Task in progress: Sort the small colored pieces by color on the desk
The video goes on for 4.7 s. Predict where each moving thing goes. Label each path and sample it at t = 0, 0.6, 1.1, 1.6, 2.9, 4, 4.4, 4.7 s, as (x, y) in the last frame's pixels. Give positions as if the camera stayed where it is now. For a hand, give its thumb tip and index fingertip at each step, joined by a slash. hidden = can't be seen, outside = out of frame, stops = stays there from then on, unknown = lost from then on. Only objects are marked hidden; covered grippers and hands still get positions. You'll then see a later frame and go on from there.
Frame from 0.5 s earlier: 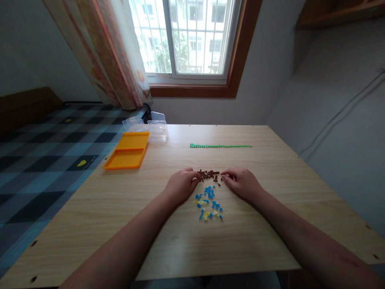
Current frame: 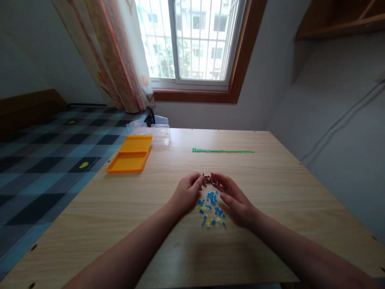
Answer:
pile of blue and yellow pieces: (212, 210) (212, 210) (216, 217) (227, 217) (213, 216) stops
long brown piece: (220, 178) (220, 178) (220, 178) (220, 178) (220, 177) (208, 167) (208, 167) (203, 168)
left hand: (204, 178)/(204, 187) (204, 183)/(207, 189) (224, 198)/(227, 206) (233, 207)/(237, 216) (198, 186)/(202, 177) (193, 170)/(200, 168) (196, 171)/(203, 169) (196, 172)/(205, 169)
right hand: (221, 194)/(216, 176) (225, 189)/(219, 173) (237, 169)/(231, 162) (236, 170)/(229, 163) (223, 177)/(218, 175) (211, 165)/(209, 166) (214, 167)/(210, 168) (215, 169)/(204, 167)

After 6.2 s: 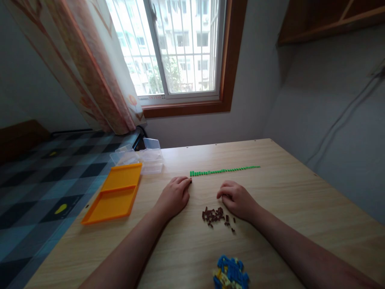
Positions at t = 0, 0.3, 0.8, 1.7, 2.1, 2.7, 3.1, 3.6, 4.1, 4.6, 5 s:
left hand: (187, 189)/(194, 181) (186, 191)/(194, 180) (187, 191)/(194, 180) (185, 190)/(192, 176) (186, 190)/(193, 179) (195, 203)/(203, 205) (200, 211)/(204, 213) (203, 214)/(207, 212) (205, 214)/(203, 216) (201, 207)/(201, 206) (201, 209)/(204, 208)
right hand: (224, 196)/(218, 201) (225, 197)/(218, 202) (225, 197)/(218, 202) (226, 197)/(219, 202) (225, 196)/(219, 201) (226, 196)/(219, 200) (226, 197)/(218, 201) (224, 198)/(217, 206) (229, 188)/(220, 201) (225, 200)/(222, 213) (226, 209)/(225, 210)

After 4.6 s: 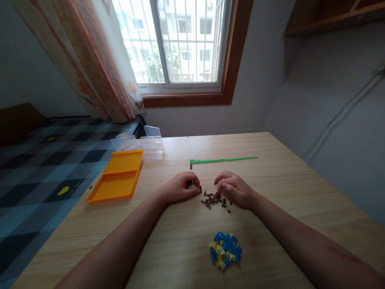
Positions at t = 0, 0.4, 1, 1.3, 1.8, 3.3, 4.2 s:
small brown piece: (200, 189) (200, 191) (201, 186) (202, 186) (202, 182) (202, 182) (201, 177)
small brown piece: (205, 193) (205, 193) (205, 193) (205, 193) (204, 192) (200, 186) (200, 186)
left hand: (200, 191)/(199, 191) (199, 193)/(202, 193) (199, 187)/(202, 187) (201, 186)/(203, 185) (202, 191)/(205, 192) (189, 168)/(184, 179) (187, 168)/(182, 178)
right hand: (223, 185)/(219, 197) (223, 193)/(221, 194) (226, 193)/(224, 193) (225, 202)/(226, 197) (226, 202)/(224, 202) (211, 182)/(208, 184) (200, 177)/(200, 178)

